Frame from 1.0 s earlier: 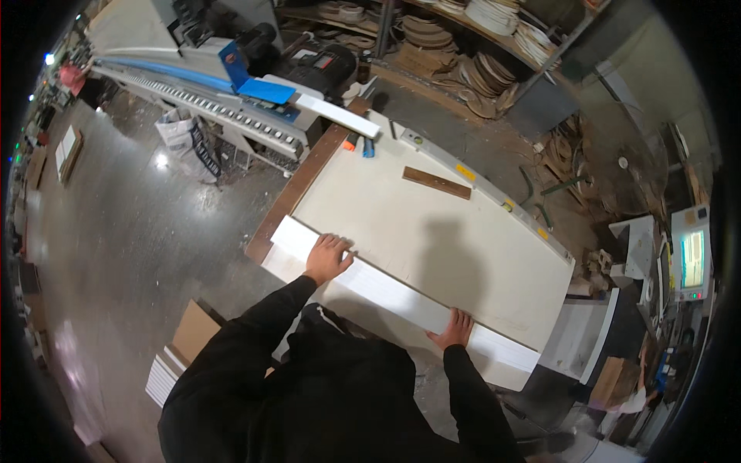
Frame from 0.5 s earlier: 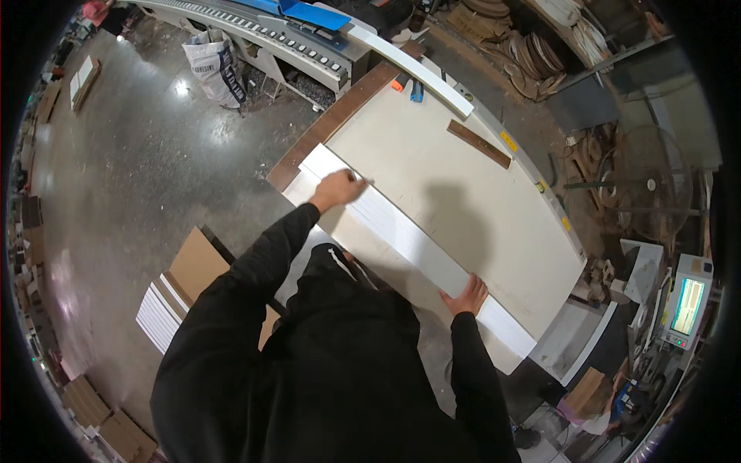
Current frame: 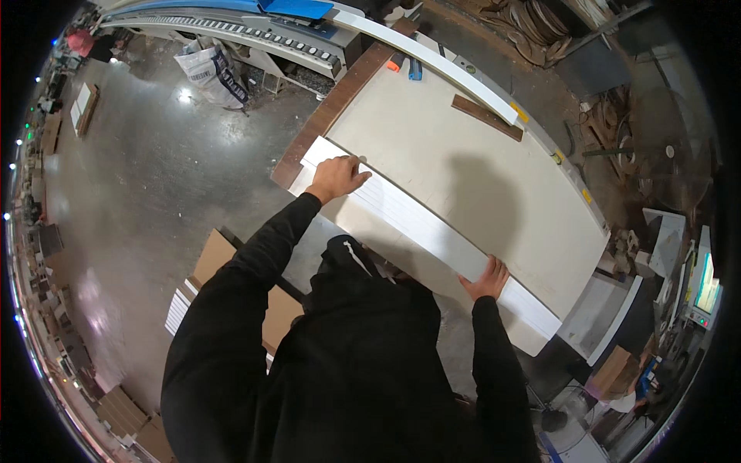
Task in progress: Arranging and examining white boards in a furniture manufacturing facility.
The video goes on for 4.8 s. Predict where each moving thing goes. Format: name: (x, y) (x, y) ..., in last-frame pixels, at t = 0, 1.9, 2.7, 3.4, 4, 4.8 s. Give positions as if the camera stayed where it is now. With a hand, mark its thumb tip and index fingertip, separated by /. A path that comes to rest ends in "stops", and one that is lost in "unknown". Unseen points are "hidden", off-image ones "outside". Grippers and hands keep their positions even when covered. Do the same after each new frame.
stack of long white boards: (417, 228) (468, 268) (482, 269) (476, 267) (444, 237) (324, 254)
long narrow white board: (431, 58) (499, 261) hidden hidden hidden hidden
left hand: (370, 174)/(353, 172) (465, 237)/(469, 230) (458, 231)/(455, 225) (460, 238)/(464, 231) (396, 305)/(391, 301) (358, 289)/(365, 255)
right hand: (462, 276)/(490, 254) (445, 274)/(475, 246) (545, 308)/(549, 310) (494, 276)/(528, 256) (457, 265)/(475, 233) (368, 297)/(355, 267)

